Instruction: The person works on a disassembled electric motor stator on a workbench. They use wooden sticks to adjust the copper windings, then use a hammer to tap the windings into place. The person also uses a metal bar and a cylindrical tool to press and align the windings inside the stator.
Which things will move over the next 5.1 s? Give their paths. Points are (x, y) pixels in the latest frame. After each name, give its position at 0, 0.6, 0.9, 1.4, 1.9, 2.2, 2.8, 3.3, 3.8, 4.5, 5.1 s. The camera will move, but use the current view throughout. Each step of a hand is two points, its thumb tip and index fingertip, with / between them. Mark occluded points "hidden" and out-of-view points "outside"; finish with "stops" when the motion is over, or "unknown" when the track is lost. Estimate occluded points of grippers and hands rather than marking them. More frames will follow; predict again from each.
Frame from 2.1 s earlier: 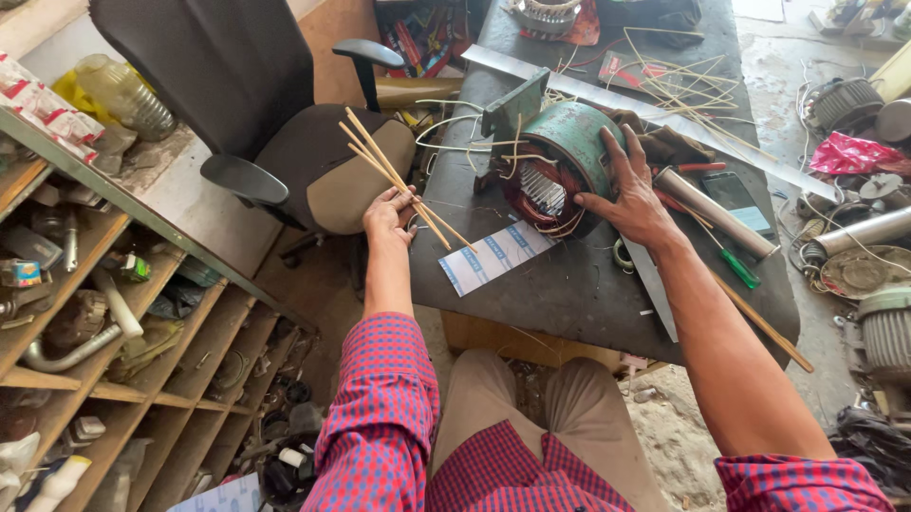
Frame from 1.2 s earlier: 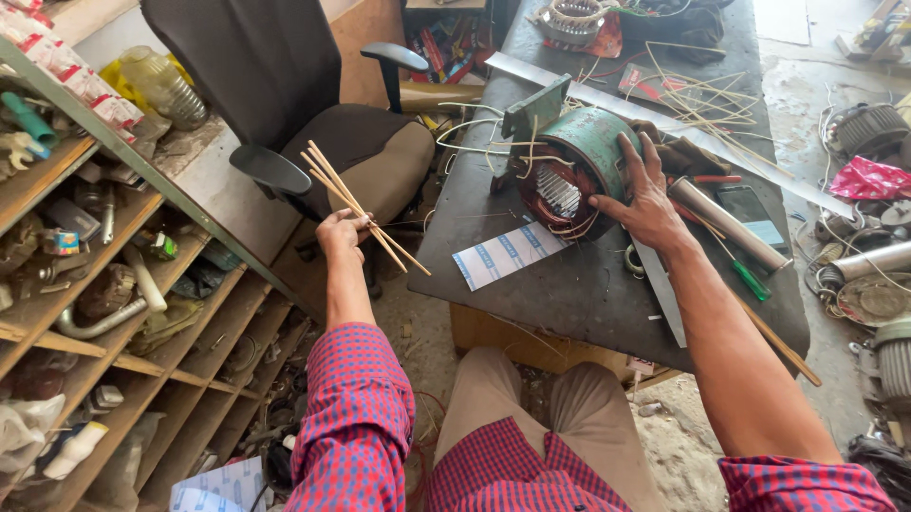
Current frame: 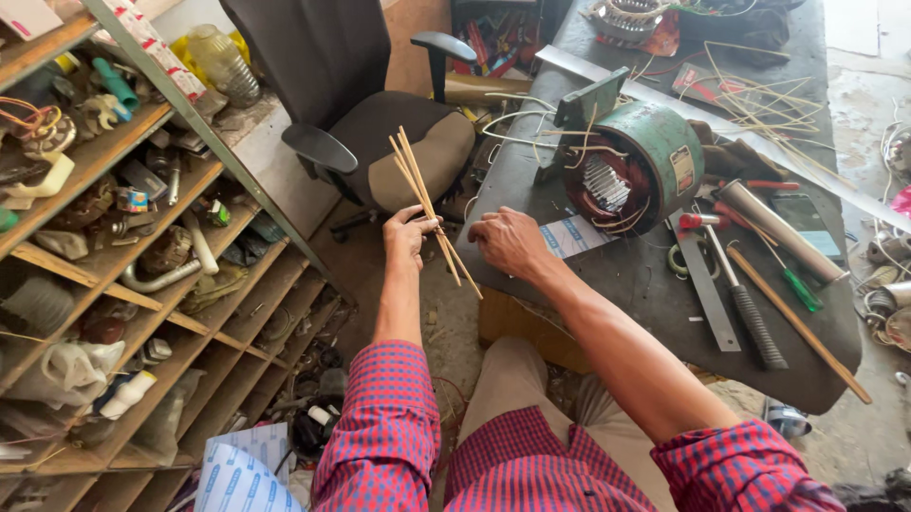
bundle of thin wooden sticks: (430, 212) (369, 221) (370, 209) (484, 125) (589, 91) (609, 107) stops
green motor stator with copper windings: (629, 165) (629, 165) (629, 165) (629, 165) (629, 165) (636, 160) (657, 153) (676, 160) (681, 155) stops
left hand: (434, 222)/(424, 205) (374, 234)/(354, 215) (373, 218)/(354, 194) (467, 147)/(462, 115) (567, 108)/(570, 83) (616, 68)/(627, 78) (579, 96)/(593, 99) (609, 228)/(548, 187) (626, 221)/(546, 195) (633, 219)/(549, 191) (641, 221)/(554, 188)
right hand: (481, 238)/(474, 239) (524, 228)/(519, 227) (509, 279)/(480, 246) (693, 268)/(692, 246) (676, 266)/(674, 254) (678, 266)/(677, 253) (693, 262)/(688, 249) (706, 267)/(697, 254) (645, 237)/(645, 213) (648, 231)/(654, 199) (795, 278)/(795, 264)

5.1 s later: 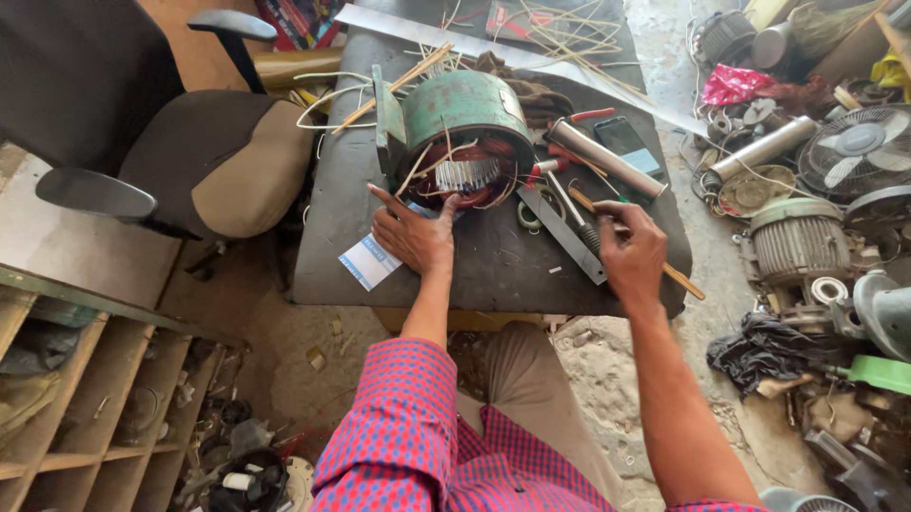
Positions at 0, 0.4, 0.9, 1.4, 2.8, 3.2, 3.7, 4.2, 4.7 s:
red-headed hammer with black grip: (581, 223) (586, 223) (618, 196) (526, 233) (473, 238) (479, 239) (500, 229) (512, 225) (485, 223)
right hand: (599, 221)/(596, 208) (596, 250)/(597, 220) (610, 225)/(623, 186) (543, 266)/(526, 224) (472, 279)/(489, 233) (477, 271)/(485, 222) (516, 268)/(503, 220) (518, 267)/(513, 218) (482, 266)/(491, 218)

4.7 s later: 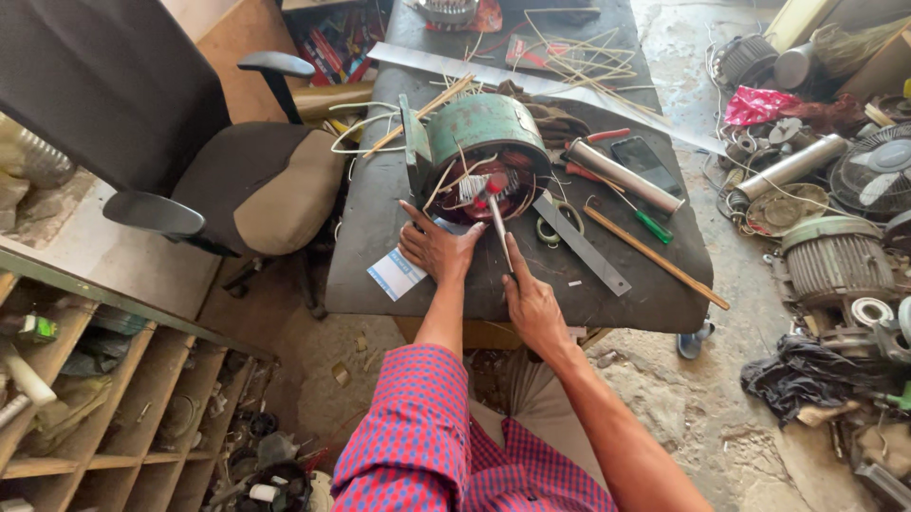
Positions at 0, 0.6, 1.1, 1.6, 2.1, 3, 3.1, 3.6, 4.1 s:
red-headed hammer with black grip: (507, 243) (510, 257) (524, 244) (536, 245) (511, 240) (529, 237) (535, 251) (661, 269) (642, 257)
right hand: (504, 285)/(513, 238) (515, 295)/(511, 249) (540, 283)/(525, 238) (541, 282)/(539, 235) (508, 277)/(513, 230) (543, 280)/(534, 234) (550, 297)/(542, 250) (661, 301)/(666, 263) (642, 229)/(638, 213)

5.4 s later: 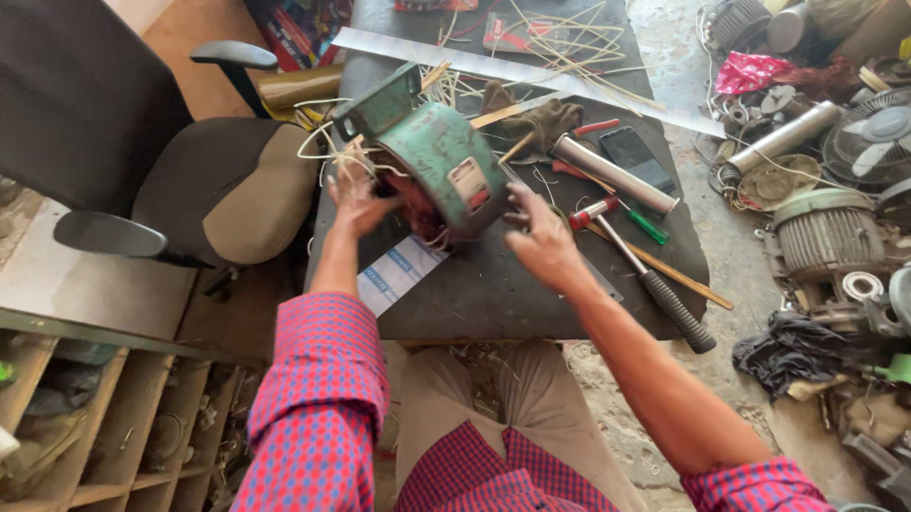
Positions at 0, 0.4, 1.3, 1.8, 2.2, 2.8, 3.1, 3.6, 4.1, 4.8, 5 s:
green motor stator with copper windings: (434, 166) (419, 184) (418, 178) (417, 179) (424, 180) (426, 186) (426, 189) (424, 192) stops
short thin wooden stick: (515, 148) (515, 148) (452, 222) (446, 220) (443, 222) (485, 221) (485, 215) (484, 222) (485, 203) (532, 181) (543, 188)
crumpled brown cloth: (532, 124) (532, 124) (532, 124) (532, 124) (550, 138) (544, 158) stops
left hand: (404, 199)/(353, 150) (378, 177)/(366, 140) (377, 171)/(350, 157) (373, 186)/(345, 164) (379, 187)/(347, 163) (383, 199)/(350, 175) (384, 206)/(350, 178) (385, 208)/(350, 183) (383, 212)/(349, 187) (382, 231)/(347, 198) (383, 229)/(347, 197)
right hand: (512, 235)/(512, 182) (458, 307)/(463, 234) (452, 232)/(440, 219) (447, 229)/(426, 226) (445, 217)/(447, 213) (459, 221)/(457, 218) (458, 216)/(457, 219) (509, 223)/(504, 222) (493, 192)/(500, 191) (517, 212)/(518, 184) (449, 221)/(464, 175)

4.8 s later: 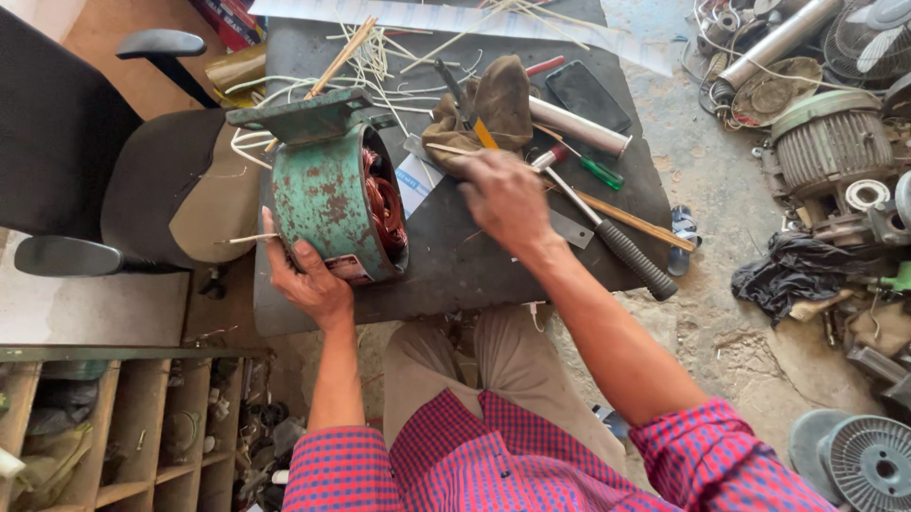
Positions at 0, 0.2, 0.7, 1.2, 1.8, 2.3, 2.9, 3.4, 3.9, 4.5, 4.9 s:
short thin wooden stick: (473, 155) (485, 160) (485, 160) (485, 160) (485, 160) (485, 160) (485, 160) (485, 160) (475, 178) (460, 244) (439, 255)
thin piece of copper wire: hidden hidden hidden hidden (420, 273) (489, 269) (505, 298) hidden hidden hidden hidden
left hand: (299, 245)/(266, 211) (300, 242)/(266, 209) (302, 246)/(270, 210) (270, 206)/(270, 178) (266, 171)/(280, 164) (265, 168)/(284, 168) (263, 172)/(279, 168) (382, 247)/(249, 212) (366, 259)/(244, 205) (363, 260)/(238, 211) (362, 259)/(236, 210)
right hand: (463, 191)/(459, 161) (397, 210)/(404, 158) (387, 214)/(391, 167) (409, 220)/(420, 185) (453, 275)/(455, 267) (556, 233)/(538, 235) (569, 281)/(546, 265) (547, 342)/(532, 304) (479, 162)/(479, 157) (471, 250)/(454, 226) (446, 264)/(428, 236)

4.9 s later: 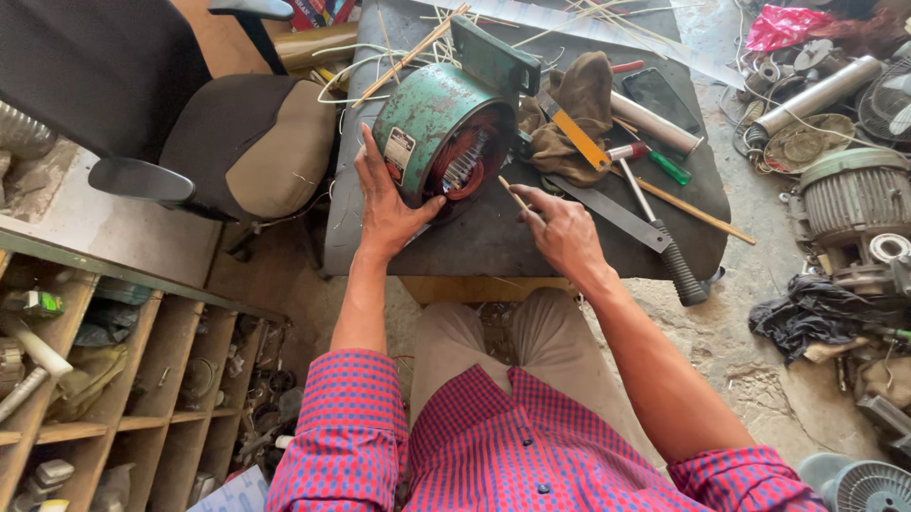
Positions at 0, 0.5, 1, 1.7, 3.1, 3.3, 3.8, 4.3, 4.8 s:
green motor stator with copper windings: (443, 131) (447, 131) (446, 126) (455, 136) (432, 144) (432, 144) (429, 148) stops
short thin wooden stick: (521, 203) (478, 189) (478, 196) (492, 208) (445, 205) stops
left hand: (446, 199)/(356, 127) (447, 199)/(359, 126) (449, 200)/(360, 120) (490, 118)/(464, 24) (449, 151)/(406, 55) (451, 150)/(407, 53) (448, 151)/(403, 55) (448, 151)/(401, 53) (449, 153)/(396, 58)
right hand: (524, 213)/(513, 185) (490, 200)/(476, 177) (485, 207)/(471, 183) (493, 219)/(482, 192) (473, 227)/(446, 197) (472, 230)/(444, 198) (470, 230)/(443, 200) (463, 224)/(443, 200) (450, 205)/(462, 210)

